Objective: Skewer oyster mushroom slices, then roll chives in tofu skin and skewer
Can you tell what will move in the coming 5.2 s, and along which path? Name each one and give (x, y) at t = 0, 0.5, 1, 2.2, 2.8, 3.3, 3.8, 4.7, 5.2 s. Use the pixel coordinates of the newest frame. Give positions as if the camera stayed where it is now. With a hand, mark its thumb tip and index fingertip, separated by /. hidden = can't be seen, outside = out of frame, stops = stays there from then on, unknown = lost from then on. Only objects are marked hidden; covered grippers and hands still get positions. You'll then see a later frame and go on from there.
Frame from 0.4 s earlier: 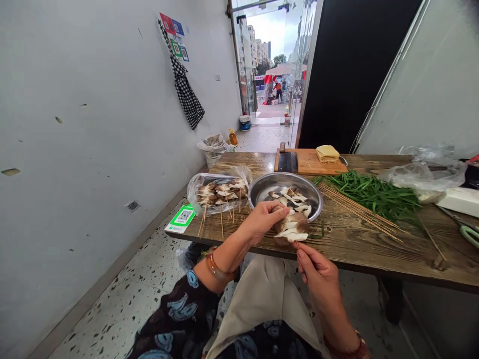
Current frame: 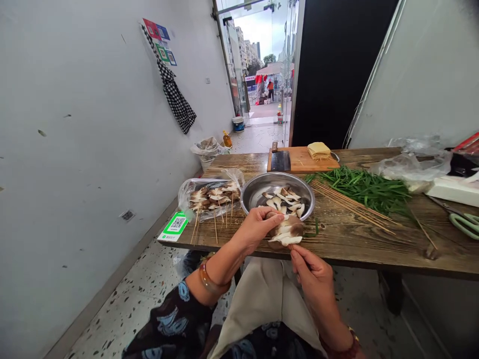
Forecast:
bamboo skewer loaded with mushroom slices: (288, 233) (322, 209) (320, 211) (301, 224) (295, 229) (295, 228) (295, 227) (294, 224) (289, 227)
oyster mushroom slice: (285, 221) (316, 199) (313, 201) (292, 213) (286, 218) stops
oyster mushroom slice: hidden hidden (279, 198) (296, 197) (291, 204) (294, 209) (293, 210) (293, 209) (289, 211)
left hand: (288, 216)/(284, 224) (278, 192)/(279, 193) (275, 202)/(283, 203) (293, 200)/(286, 197) (286, 208)/(282, 207) (283, 212)/(286, 213) (291, 208)/(289, 214) (292, 210)/(289, 216) (288, 214)/(286, 222)
right hand: (292, 253)/(286, 247) (325, 231)/(320, 226) (324, 231)/(317, 226) (309, 246)/(301, 239) (303, 252)/(296, 246) (303, 253)/(296, 249) (303, 254)/(296, 248) (303, 254)/(296, 246) (297, 253)/(291, 246)

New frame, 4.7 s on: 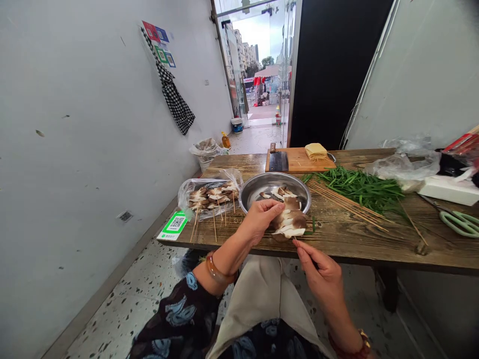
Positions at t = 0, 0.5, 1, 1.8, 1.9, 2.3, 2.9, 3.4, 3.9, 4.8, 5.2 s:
bamboo skewer loaded with mushroom slices: (290, 221) (288, 224) (274, 217) (208, 203) (208, 200) (212, 195) (210, 192) (204, 193) stops
oyster mushroom slice: (283, 216) (281, 218) (265, 212) hidden hidden hidden hidden hidden hidden hidden hidden
oyster mushroom slice: (290, 206) (286, 209) (264, 201) hidden hidden hidden hidden hidden hidden hidden hidden
left hand: (289, 207)/(286, 214) (285, 211)/(283, 219) (243, 211)/(251, 209) (193, 180)/(196, 181) (191, 176)/(195, 178) (192, 175)/(196, 178) (191, 176)/(196, 181) (189, 178)/(195, 181) (190, 188)/(193, 182) (297, 228)/(298, 231) (294, 218)/(295, 222)
right hand: (300, 250)/(293, 242) (294, 249)/(288, 243) (282, 246)/(282, 238) (205, 208)/(211, 210) (205, 205)/(210, 208) (209, 193)/(209, 197) (203, 199)/(206, 201) (196, 207)/(193, 196) (226, 196)/(220, 189) (330, 199)/(327, 199) (329, 199)/(330, 202)

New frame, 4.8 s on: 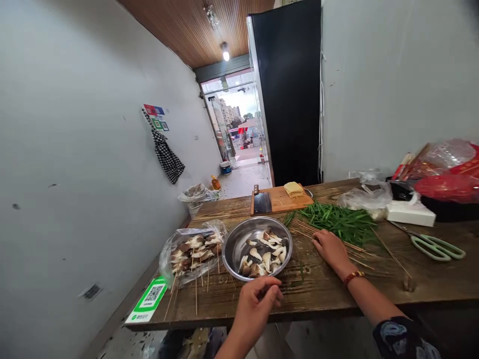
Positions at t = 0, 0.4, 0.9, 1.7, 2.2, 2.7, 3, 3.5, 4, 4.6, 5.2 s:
bamboo skewer: hidden hidden hidden hidden hidden (314, 229) (287, 244) (282, 272) (303, 278) (307, 276) (308, 276)
left hand: (279, 286)/(282, 288) (273, 275)/(277, 278) (261, 269)/(264, 269) (262, 276)/(265, 281) (258, 284)/(261, 288) (258, 287)/(259, 290) (265, 291)/(262, 290) (265, 304)/(265, 302) (263, 251)/(266, 253) (276, 267)/(273, 267) (273, 267)/(276, 265)
right hand: (315, 241)/(313, 241) (315, 241)/(317, 243) (313, 242)/(316, 244) (310, 245)/(313, 247) (309, 246)/(312, 251) (309, 228)/(309, 229) (287, 246)/(288, 243) (281, 273)/(281, 271) (302, 277)/(300, 276) (306, 275)/(303, 275) (308, 275)/(304, 276)

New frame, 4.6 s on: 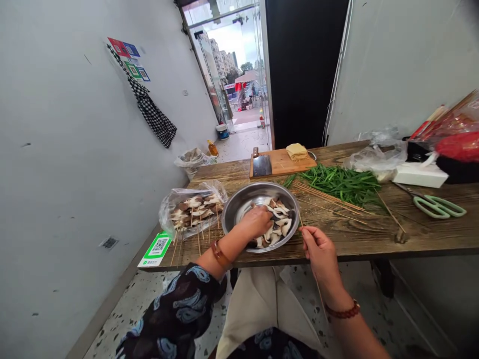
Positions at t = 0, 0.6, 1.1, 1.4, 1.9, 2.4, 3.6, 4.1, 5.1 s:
bamboo skewer: (303, 230) (305, 231) (304, 230) (289, 246) (275, 256) (270, 261) (271, 265) stops
oyster mushroom slice: hidden (269, 218) (267, 211) (265, 220) (263, 231) (256, 241) (254, 243) (256, 246) (255, 251)
left hand: (272, 223)/(270, 224) (270, 223)/(272, 221) (264, 207)/(261, 205) (260, 214)/(262, 217) (260, 238)/(259, 227) (251, 247)/(251, 235) (249, 250)/(251, 241) (252, 251)/(255, 244) (252, 257)/(251, 248)
right hand: (303, 230)/(299, 230) (305, 230)/(300, 231) (305, 230)/(300, 230) (292, 249)/(286, 247) (279, 268)/(272, 260) (274, 274)/(266, 265) (277, 278)/(268, 270) (277, 279)/(267, 270) (273, 275)/(266, 273)

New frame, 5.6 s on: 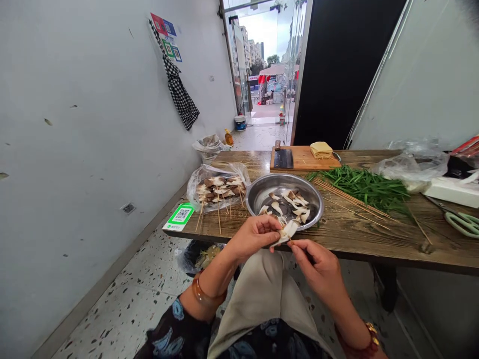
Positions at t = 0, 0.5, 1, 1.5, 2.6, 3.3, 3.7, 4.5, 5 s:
bamboo skewer: (290, 242) (286, 246) (291, 253) (322, 245) (318, 246) (305, 248) (301, 247) (300, 253) (335, 238)
oyster mushroom slice: (286, 232) (286, 235) (292, 245) (319, 242) (316, 245) (303, 247) (299, 244) (300, 250) (332, 238)
oyster mushroom slice: hidden hidden hidden hidden (320, 211) (305, 216) (304, 229) (305, 238) (338, 227)
left hand: (287, 237)/(282, 233) (287, 233)/(286, 234) (294, 241)/(291, 244) (282, 206)/(288, 208) (319, 211)/(313, 208) (302, 222)/(297, 218) (302, 235)/(297, 233) (305, 238)/(299, 242) (286, 208)/(290, 209)
right hand: (295, 247)/(289, 251) (289, 255)/(282, 256) (295, 257)/(286, 261) (327, 255)/(316, 253) (325, 256)/(312, 255) (311, 258)/(300, 258) (306, 254)/(296, 255) (303, 263)/(294, 259) (336, 250)/(330, 245)

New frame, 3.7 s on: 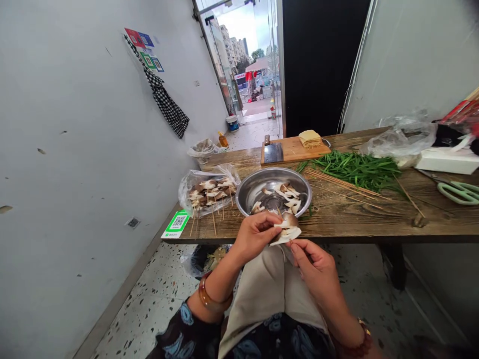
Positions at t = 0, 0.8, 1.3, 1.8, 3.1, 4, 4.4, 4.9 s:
bamboo skewer: (288, 239) (287, 245) (322, 226) (320, 226) (288, 240) stops
oyster mushroom slice: (287, 236) (287, 242) (319, 226) (316, 225) (285, 240) stops
oyster mushroom slice: (287, 221) (287, 231) (324, 215) (321, 214) (286, 228) stops
oyster mushroom slice: hidden hidden hidden (272, 214) (272, 210) (274, 218) (275, 225) (278, 226)
left hand: (284, 228)/(281, 227) (286, 230)/(283, 235) (271, 203)/(276, 204) (267, 214)/(272, 215) (271, 209)/(269, 208) (275, 224)/(272, 224) (275, 219)/(280, 223) (284, 223)/(281, 230)
right hand: (292, 246)/(285, 248) (290, 255)/(283, 252) (322, 238)/(318, 234) (322, 237)/(317, 235) (293, 250)/(287, 248) stops

